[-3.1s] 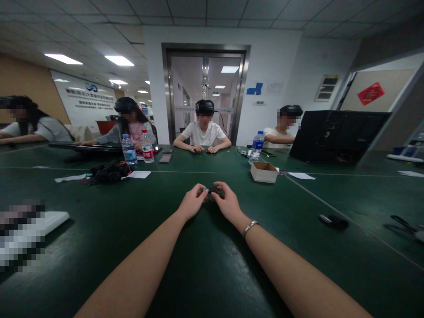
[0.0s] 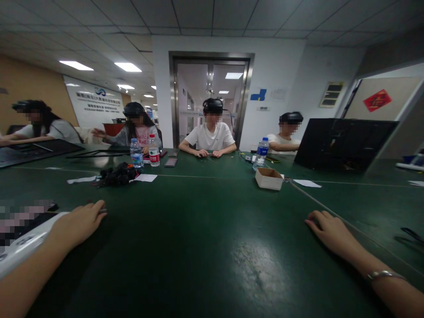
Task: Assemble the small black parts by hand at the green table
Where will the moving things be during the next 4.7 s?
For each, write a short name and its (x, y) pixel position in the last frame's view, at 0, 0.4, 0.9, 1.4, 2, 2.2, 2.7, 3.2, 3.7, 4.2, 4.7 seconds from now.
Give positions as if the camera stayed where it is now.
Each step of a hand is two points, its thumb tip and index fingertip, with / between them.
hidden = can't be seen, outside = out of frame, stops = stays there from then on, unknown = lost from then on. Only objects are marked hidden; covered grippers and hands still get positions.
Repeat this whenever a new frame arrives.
black plastic housing: hidden (240, 207) (223, 204) (223, 207) (222, 203) stops
left hand: (105, 212)/(103, 213) (102, 213)/(97, 214) (103, 211)/(99, 210) (211, 215)/(220, 205) (172, 201)/(168, 192) (216, 215)/(211, 199) (210, 202)/(211, 202) (212, 201)/(211, 198) (215, 202)/(215, 199) (214, 196)/(212, 199) (213, 194)/(210, 199)
right hand: (306, 220)/(306, 222) (230, 211)/(237, 210) (212, 209)/(220, 208) (214, 208)/(220, 206) (213, 206)/(217, 202) (223, 197)/(218, 197) (223, 204)/(220, 198) (221, 209)/(214, 193) (219, 207)/(218, 200) stops

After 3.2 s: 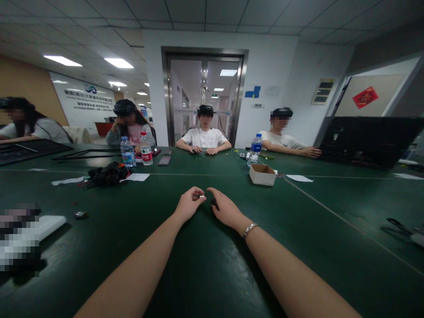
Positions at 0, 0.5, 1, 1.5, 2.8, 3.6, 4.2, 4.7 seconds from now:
right hand: (214, 207)/(207, 190) (212, 204)/(211, 197) (213, 202)/(211, 197) (213, 201)/(209, 196) (214, 191)/(213, 193) stops

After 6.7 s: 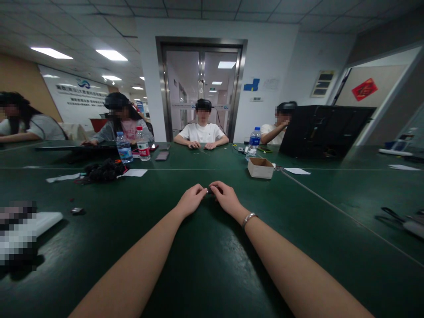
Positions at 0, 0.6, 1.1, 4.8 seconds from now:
left hand: (205, 187)/(205, 196) (206, 187)/(205, 197) (206, 187)/(206, 196) (96, 226)/(98, 224)
right hand: (211, 187)/(209, 188) (211, 188)/(209, 188) (211, 187)/(209, 188) (336, 213)/(338, 218)

